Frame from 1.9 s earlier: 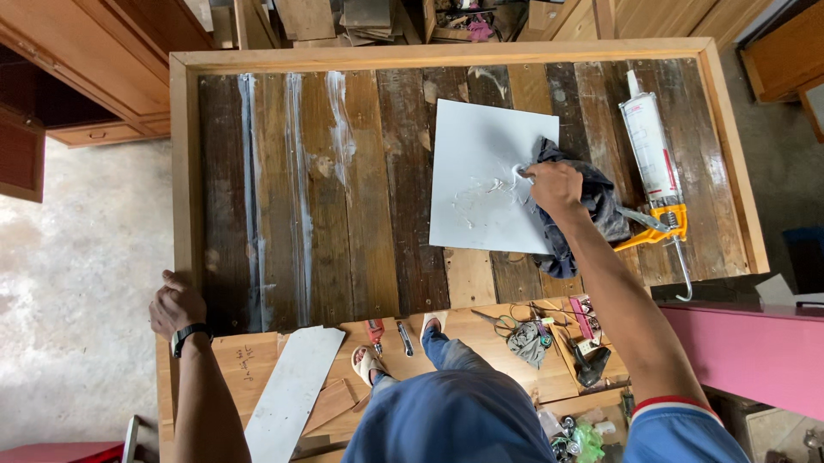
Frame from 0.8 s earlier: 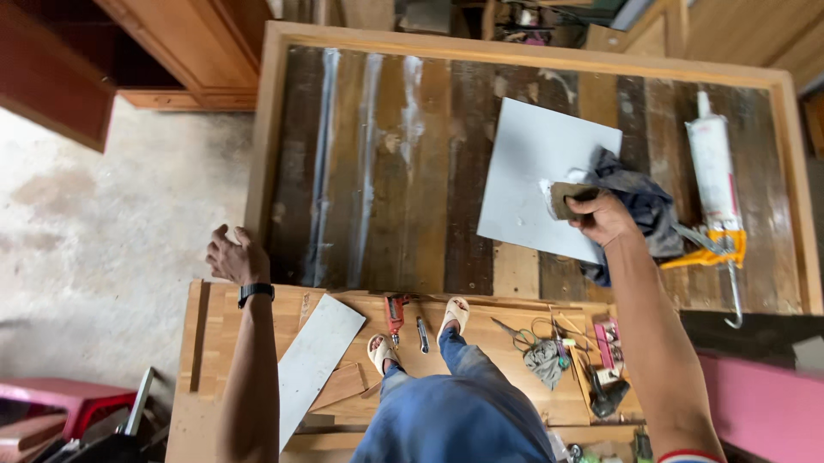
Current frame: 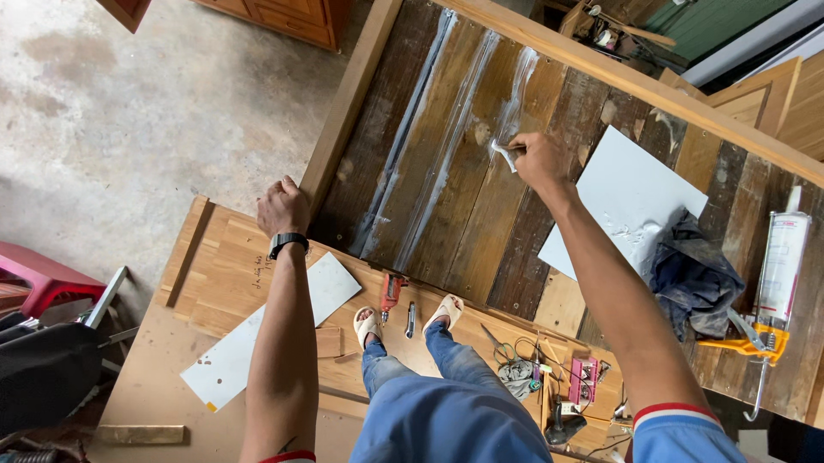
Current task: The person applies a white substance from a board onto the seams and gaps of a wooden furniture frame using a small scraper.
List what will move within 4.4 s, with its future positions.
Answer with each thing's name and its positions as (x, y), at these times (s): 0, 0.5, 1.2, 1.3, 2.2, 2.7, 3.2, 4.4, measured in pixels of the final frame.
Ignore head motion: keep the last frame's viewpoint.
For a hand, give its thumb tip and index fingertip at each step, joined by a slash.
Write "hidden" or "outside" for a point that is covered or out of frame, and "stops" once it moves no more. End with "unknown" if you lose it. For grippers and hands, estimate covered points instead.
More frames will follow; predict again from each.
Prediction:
small flat scraper: (507, 152) (506, 164) (502, 155) (501, 158) (489, 205) (483, 191) (468, 242) (499, 133)
right hand: (515, 153)/(503, 150) (523, 169)/(507, 162) (522, 157)/(500, 151) (521, 161)/(498, 153) (504, 204)/(487, 196) (505, 206)/(483, 205) (491, 250)/(472, 248) (510, 147)/(504, 143)

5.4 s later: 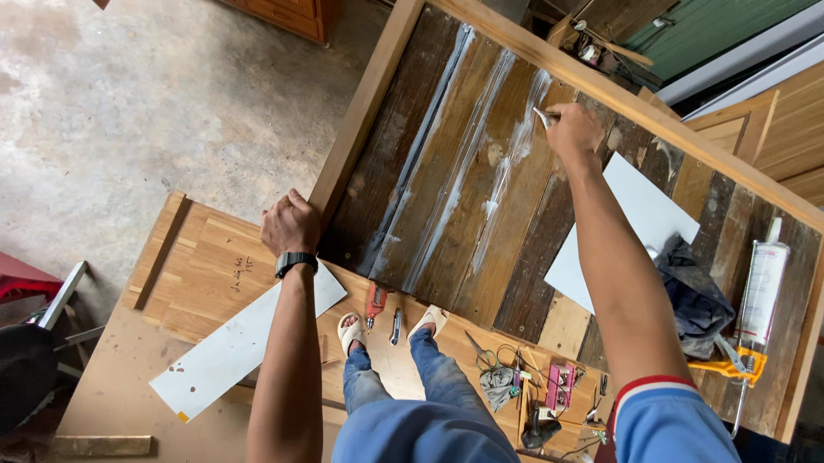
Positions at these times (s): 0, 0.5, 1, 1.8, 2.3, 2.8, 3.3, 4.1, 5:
small flat scraper: (546, 116) (557, 83) (539, 94) (497, 208) (497, 318) (667, 266) (654, 256) (608, 219) (558, 80)
left hand: (292, 190)/(300, 205) (288, 192)/(296, 210) (289, 192)/(297, 211) (295, 191)/(303, 202) (307, 186)/(309, 199) (536, 291)/(542, 270) (570, 297)/(569, 270) (356, 202)/(324, 192) (301, 189)/(305, 210)
right hand: (551, 122)/(544, 112) (562, 88)/(559, 74) (538, 89)/(536, 84) (513, 212)/(497, 209) (505, 318)/(495, 306) (679, 273)/(676, 266) (662, 260)/(662, 258) (607, 215)/(610, 206) (572, 82)/(558, 70)

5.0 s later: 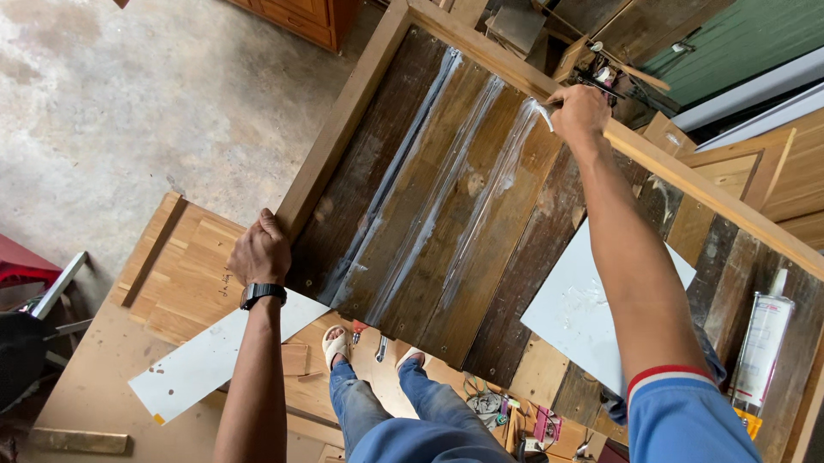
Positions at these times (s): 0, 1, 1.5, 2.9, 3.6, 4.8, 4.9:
small flat scraper: (548, 111) (536, 123) (509, 184) (497, 239) (467, 276) (473, 262) (471, 259)
left hand: (264, 211)/(272, 232) (263, 211)/(268, 240) (262, 209)/(274, 230) (264, 210)/(280, 229) (267, 211)/(283, 225) (274, 210)/(287, 225) (279, 207)/(291, 222)
right hand: (563, 114)/(549, 101) (550, 116)/(536, 113) (522, 180)/(503, 177) (522, 240)/(495, 231) (484, 290)/(468, 283) (482, 283)/(469, 279) (478, 281)/(469, 270)

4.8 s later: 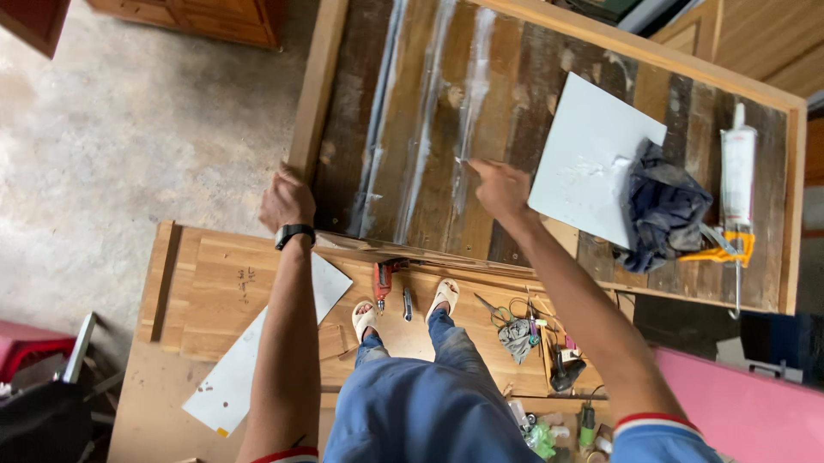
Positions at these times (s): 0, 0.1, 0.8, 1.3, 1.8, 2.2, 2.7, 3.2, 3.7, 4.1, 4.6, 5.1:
small flat scraper: (466, 162) (463, 164) (634, 179) (691, 210) (726, 211) (646, 163) (643, 151) (636, 162) (660, 180) (735, 209) (576, 179) (487, 163)
square white board: (597, 159) (597, 159) (597, 159) (614, 167) (624, 167) (609, 165) (601, 157) stops
dark blue-grey rag: (662, 207) (662, 207) (662, 207) (662, 207) (662, 207) (662, 207) (662, 207) (662, 207) (662, 207) (689, 207) (482, 377) (353, 437)
left hand: (278, 165)/(291, 183) (282, 160)/(294, 178) (506, 224)/(483, 199) (562, 221)/(545, 188) (616, 258)/(629, 238) (556, 238)/(544, 211) (550, 216)/(534, 192) (551, 215)/(534, 193) (659, 271)/(668, 250) (698, 269)/(691, 250) (400, 390)/(408, 385) (334, 422)/(330, 423)
right hand: (478, 178)/(467, 178) (475, 181)/(464, 176) (645, 178)/(659, 167) (700, 206)/(712, 210) (733, 216)/(745, 212) (654, 164)/(644, 161) (655, 153)/(643, 151) (648, 167)/(633, 164) (662, 176)/(658, 169) (735, 221)/(736, 204) (583, 177)/(579, 163) (492, 153)/(482, 154)

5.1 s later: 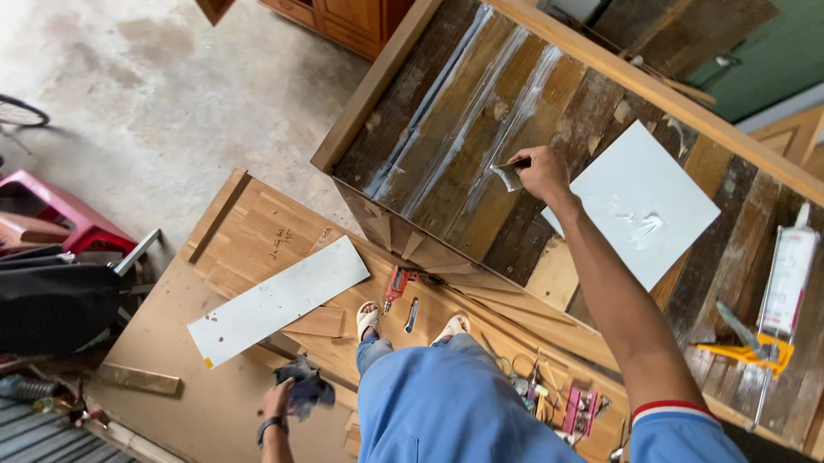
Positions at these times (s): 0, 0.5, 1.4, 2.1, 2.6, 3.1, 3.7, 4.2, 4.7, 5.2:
small flat scraper: (511, 174) (492, 176) (483, 177) (490, 161) (472, 197) (502, 145) (488, 169) (500, 160) (489, 167) (500, 164)
dark blue-grey rag: (306, 386) (286, 340) stops
left hand: (298, 372)/(296, 375) (285, 139)/(285, 135) (331, 115)/(331, 135) (333, 116)/(334, 138) stops
right hand: (518, 165)/(508, 164) (503, 187)/(487, 178) (500, 185)/(482, 182) (509, 177)/(491, 167) (496, 201)/(478, 204) (510, 151)/(503, 144) (499, 188)/(484, 181) (519, 174)/(501, 157) (508, 175)/(490, 170) (517, 186)/(494, 165)

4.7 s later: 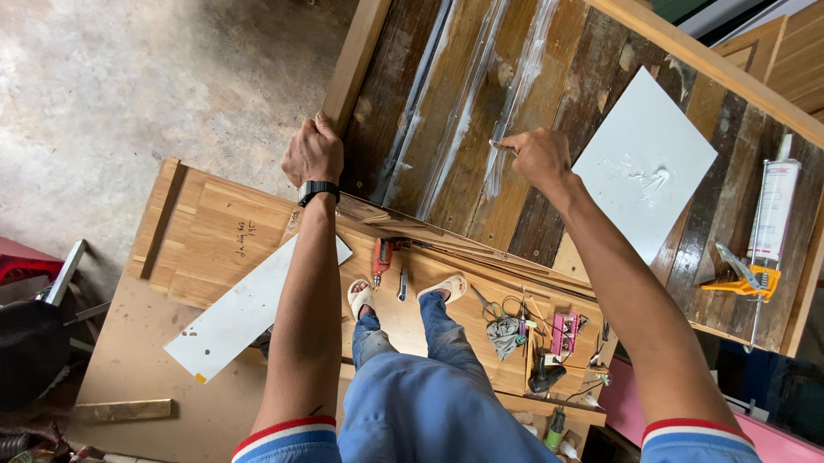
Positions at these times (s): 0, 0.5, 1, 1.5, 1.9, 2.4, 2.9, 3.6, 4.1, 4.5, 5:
small flat scraper: (502, 147) (515, 143) (504, 202) (513, 91) (507, 122) (502, 156) (481, 240) (488, 186) (672, 202) (678, 181) (668, 184)
left hand: (317, 113)/(321, 136) (318, 115)/(320, 136) (277, 210)/(266, 197) (406, 455)/(419, 460) (374, 393)/(385, 390) (342, 395)/(351, 392) (323, 383)/(332, 379) (326, 384)/(333, 385) (526, 281)/(536, 273) (623, 266)/(619, 231) (625, 267)/(621, 234)
right hand: (525, 155)/(502, 150) (538, 166)/(508, 144) (528, 208)/(504, 206) (529, 98)/(515, 92) (527, 120)/(506, 118) (517, 153)/(496, 153) (481, 241)/(475, 237) (516, 195)/(479, 190) (672, 203)/(672, 194) (687, 188)/(681, 193) (678, 190)/(669, 193)

